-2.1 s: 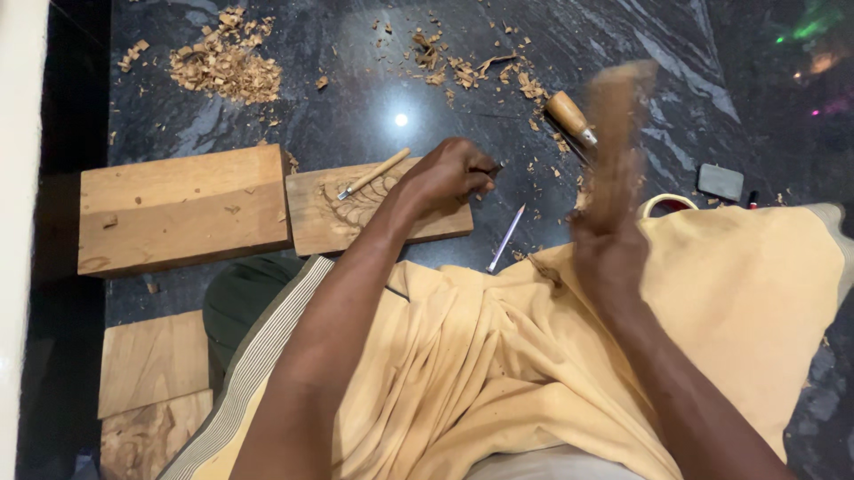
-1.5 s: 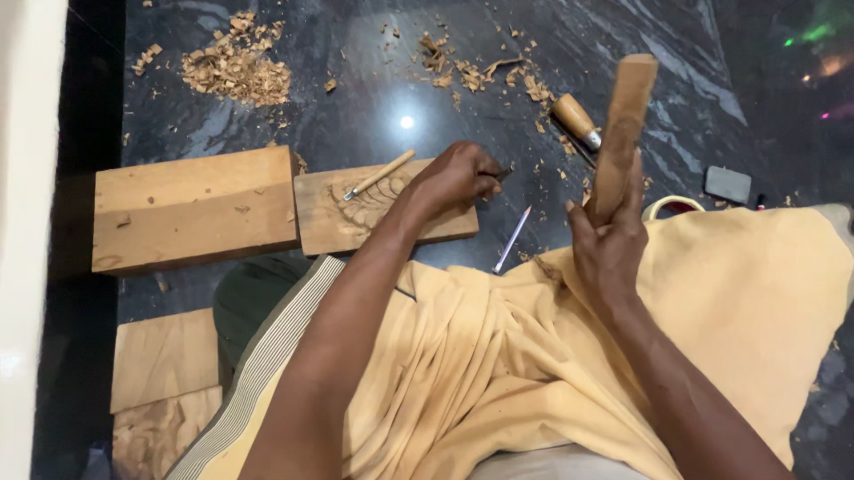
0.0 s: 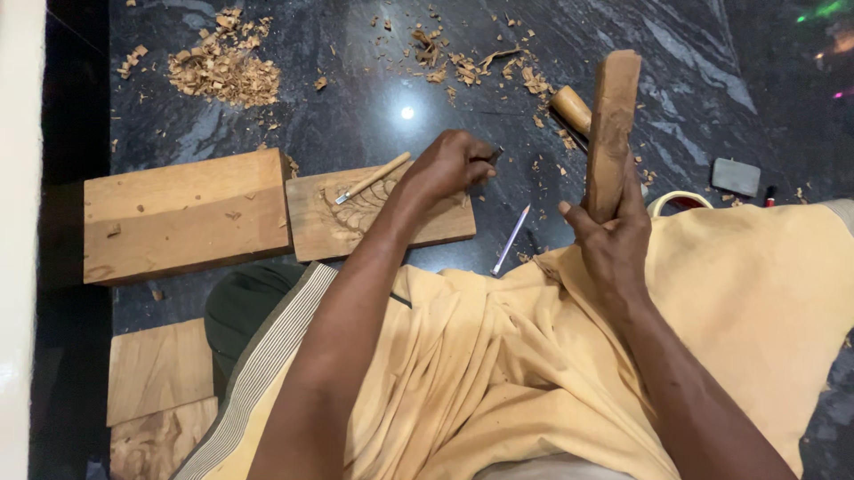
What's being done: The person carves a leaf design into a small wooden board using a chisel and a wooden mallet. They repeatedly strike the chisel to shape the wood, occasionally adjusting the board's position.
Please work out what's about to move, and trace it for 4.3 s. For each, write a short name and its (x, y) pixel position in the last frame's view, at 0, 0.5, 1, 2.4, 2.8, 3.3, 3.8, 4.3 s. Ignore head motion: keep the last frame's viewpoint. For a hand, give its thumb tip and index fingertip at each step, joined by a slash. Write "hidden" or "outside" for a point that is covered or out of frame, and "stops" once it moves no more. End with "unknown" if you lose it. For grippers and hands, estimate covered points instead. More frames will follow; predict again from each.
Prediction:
wooden mallet: (611, 136) (566, 149) (581, 150) (557, 165) (578, 157) (605, 153) (559, 174) (581, 165)
thin dark metal chisel: (490, 161) (492, 161) (439, 136) (437, 133) (462, 168) (473, 176) (487, 190) (493, 196)
left hand: (494, 171)/(484, 171) (492, 172)/(481, 177) (439, 145)/(444, 144) (447, 134)/(453, 126) (469, 175)/(473, 178) (478, 184)/(483, 183) (489, 195)/(496, 181) (484, 206)/(504, 185)
right hand: (564, 206)/(623, 144) (552, 225)/(581, 154) (556, 222)/(593, 163) (553, 237)/(577, 168) (555, 228)/(587, 164) (579, 228)/(638, 159) (557, 250)/(594, 176) (549, 247)/(612, 190)

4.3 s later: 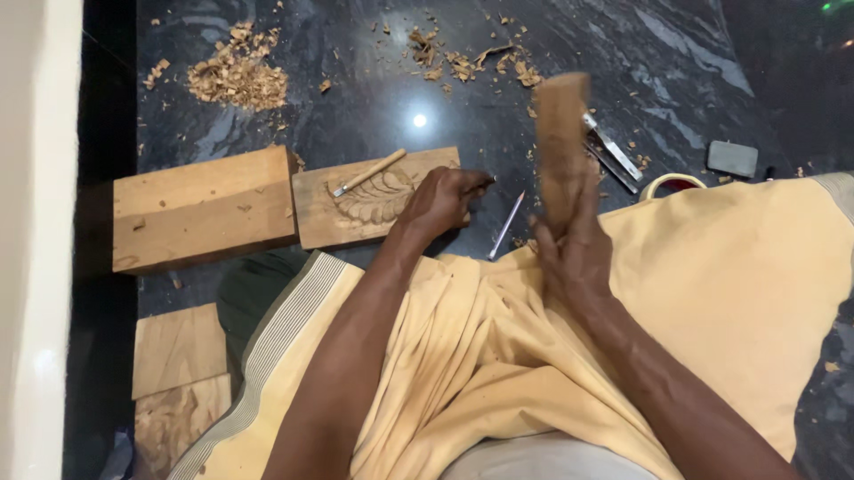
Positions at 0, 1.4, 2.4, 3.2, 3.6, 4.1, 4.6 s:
wooden mallet: (560, 149) (554, 162) (579, 142) (559, 141) (512, 180) (561, 156) (555, 155)
thin dark metal chisel: (480, 184) (455, 161) (462, 158) (476, 171) (482, 175) (408, 141) (452, 158)
left hand: (473, 194)/(491, 173) (465, 170)/(469, 171) (465, 168)/(468, 172) (474, 177)/(478, 175) (471, 182)/(483, 174) (416, 151)/(417, 146) (461, 164)/(462, 168)
right hand: (535, 230)/(592, 172) (525, 220)/(551, 177) (537, 211)/(591, 151) (532, 216)/(581, 151) (516, 232)/(549, 164) (533, 217)/(563, 160) (527, 219)/(551, 163)

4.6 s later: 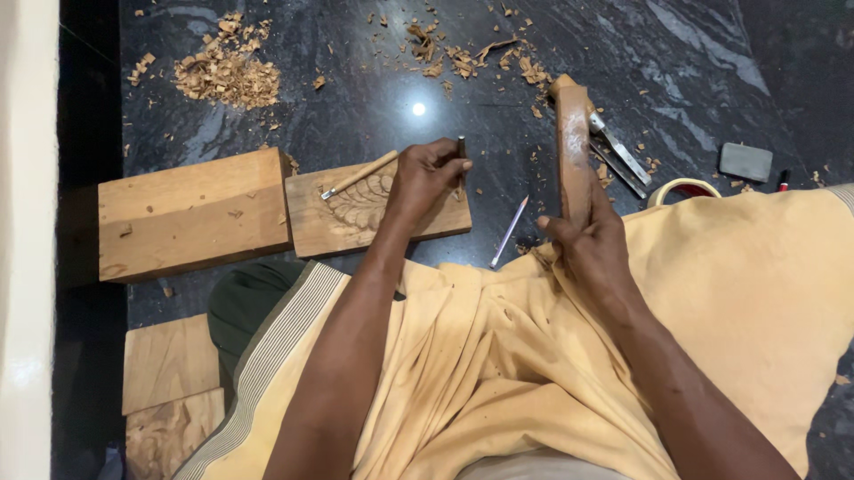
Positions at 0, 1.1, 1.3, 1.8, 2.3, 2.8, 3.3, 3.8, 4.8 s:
wooden mallet: (574, 155) (563, 155) (568, 158) (564, 154) (607, 88) (617, 110) (617, 110) (610, 112) (588, 113)
thin dark metal chisel: (460, 155) (445, 145) (414, 138) (452, 158) (466, 167) (429, 158) (487, 198) (446, 168) (431, 162)
left hand: (470, 161)/(471, 165) (446, 159)/(448, 157) (422, 141)/(425, 133) (460, 162)/(462, 155) (472, 175)/(470, 168) (439, 158)/(440, 153) (483, 200)/(494, 190) (452, 167)/(456, 165) (443, 163)/(445, 158)
right hand: (542, 224)/(569, 162) (544, 229)/(584, 168) (542, 225)/(582, 161) (540, 227)/(580, 156) (562, 177)/(657, 96) (581, 188)/(645, 114) (583, 191)/(644, 118) (578, 191)/(634, 116) (574, 199)/(622, 120)

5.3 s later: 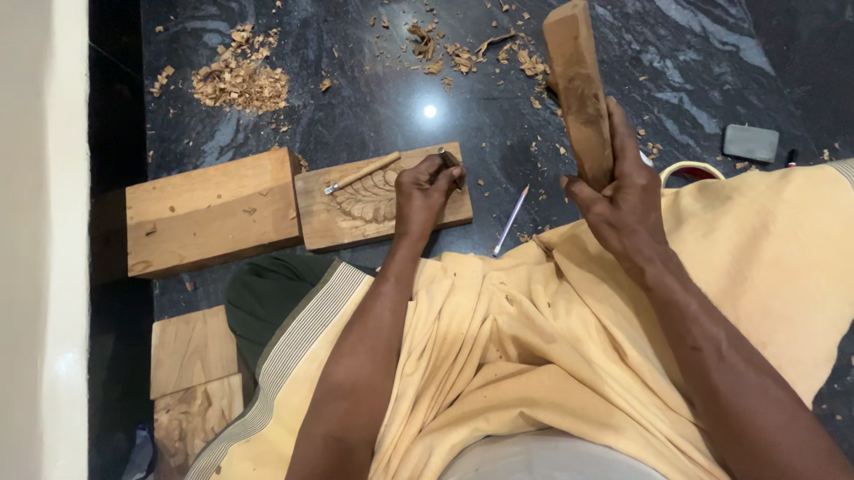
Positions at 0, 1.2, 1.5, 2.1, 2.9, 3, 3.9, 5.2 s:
wooden mallet: (579, 93) (565, 95) (575, 66) (557, 100) (485, 113) (489, 129) (584, 52) (585, 87)
thin dark metal chisel: (450, 165) (446, 161) (451, 160) (422, 158) (452, 158) (455, 158) (447, 154) (465, 127)
left hand: (459, 168)/(463, 169) (453, 161)/(456, 159) (461, 164)/(463, 164) (431, 152)/(432, 150) (461, 163)/(463, 159) (458, 165)/(462, 160) (457, 157)/(457, 150) (471, 136)/(466, 133)
right hand: (567, 182)/(614, 98) (566, 181)/(593, 98) (569, 158)/(624, 60) (558, 184)/(595, 104) (540, 171)/(536, 94) (545, 189)/(541, 112) (559, 131)/(610, 42) (566, 170)/(592, 108)

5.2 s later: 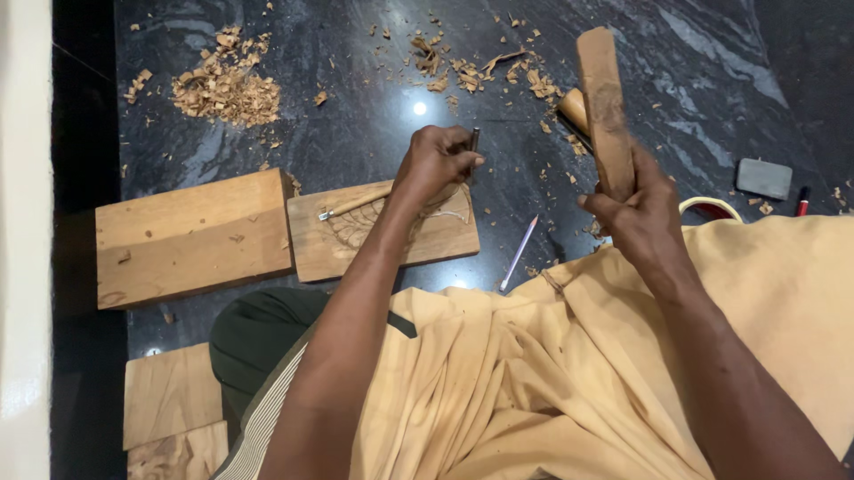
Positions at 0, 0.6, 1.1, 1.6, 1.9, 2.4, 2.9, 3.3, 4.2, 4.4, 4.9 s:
wooden mallet: (606, 113) (564, 88) (520, 163) (561, 123) (577, 113) (580, 113) (584, 110) (585, 112) (609, 81) (488, 176) (612, 99)
thin dark metal chisel: (474, 148) (479, 156) (480, 164) (460, 157) (450, 147) (463, 161) (450, 174) (491, 186) (461, 188) (458, 195) (450, 189)
left hand: (480, 158)/(475, 154) (480, 168)/(478, 154) (479, 174)/(479, 161) (458, 176)/(461, 171) (456, 148)/(459, 147) (468, 163)/(471, 165) (458, 180)/(465, 173) (501, 191)/(506, 185) (473, 189)/(473, 184) (464, 199)/(473, 188) (454, 184)/(457, 182)
right hand: (584, 200)/(612, 135) (568, 175)/(594, 97) (563, 210)/(567, 154) (559, 202)/(581, 132) (568, 197)/(584, 133) (567, 197)/(580, 138) (571, 196)/(586, 135) (574, 196)/(589, 131) (586, 172)/(648, 79) (551, 220)/(546, 142) (600, 197)/(637, 114)

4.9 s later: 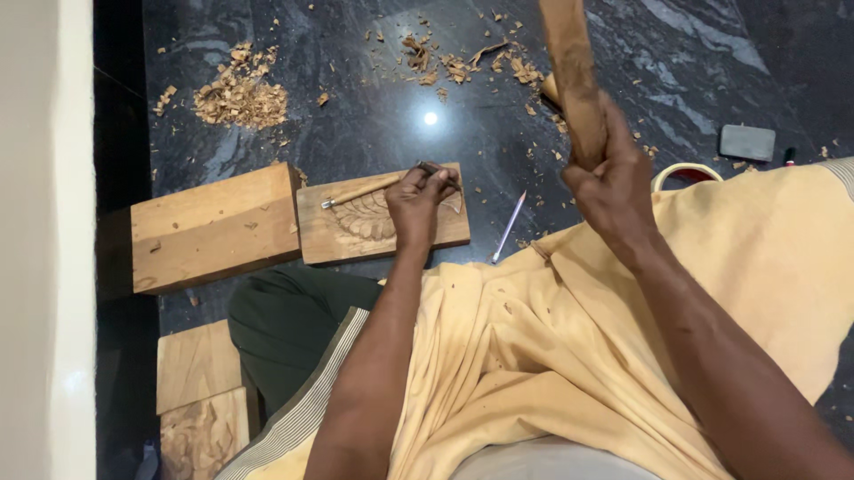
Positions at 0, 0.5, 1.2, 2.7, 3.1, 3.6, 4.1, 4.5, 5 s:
wooden mallet: (574, 77) (479, 116) (566, 75) (561, 86) (519, 120) (589, 83) (585, 76) (527, 121) (576, 109)
thin dark metal chisel: (438, 175) (453, 173) (446, 175) (450, 175) (462, 187) (441, 179) (453, 180) (456, 181) (396, 177)
left hand: (441, 171)/(444, 168) (460, 178)/(462, 174) (450, 174)/(456, 175) (458, 177)/(460, 178) (460, 191)/(464, 180) (448, 179)/(455, 179) (459, 182)/(462, 182) (455, 185)/(458, 179) (399, 172)/(399, 170)
right hand: (571, 170)/(598, 89) (539, 178)/(523, 108) (567, 157)/(596, 66) (554, 154)/(586, 73) (559, 195)/(562, 119) (585, 169)/(614, 85) (573, 147)/(594, 69) (566, 202)/(572, 125) (569, 199)/(578, 162)

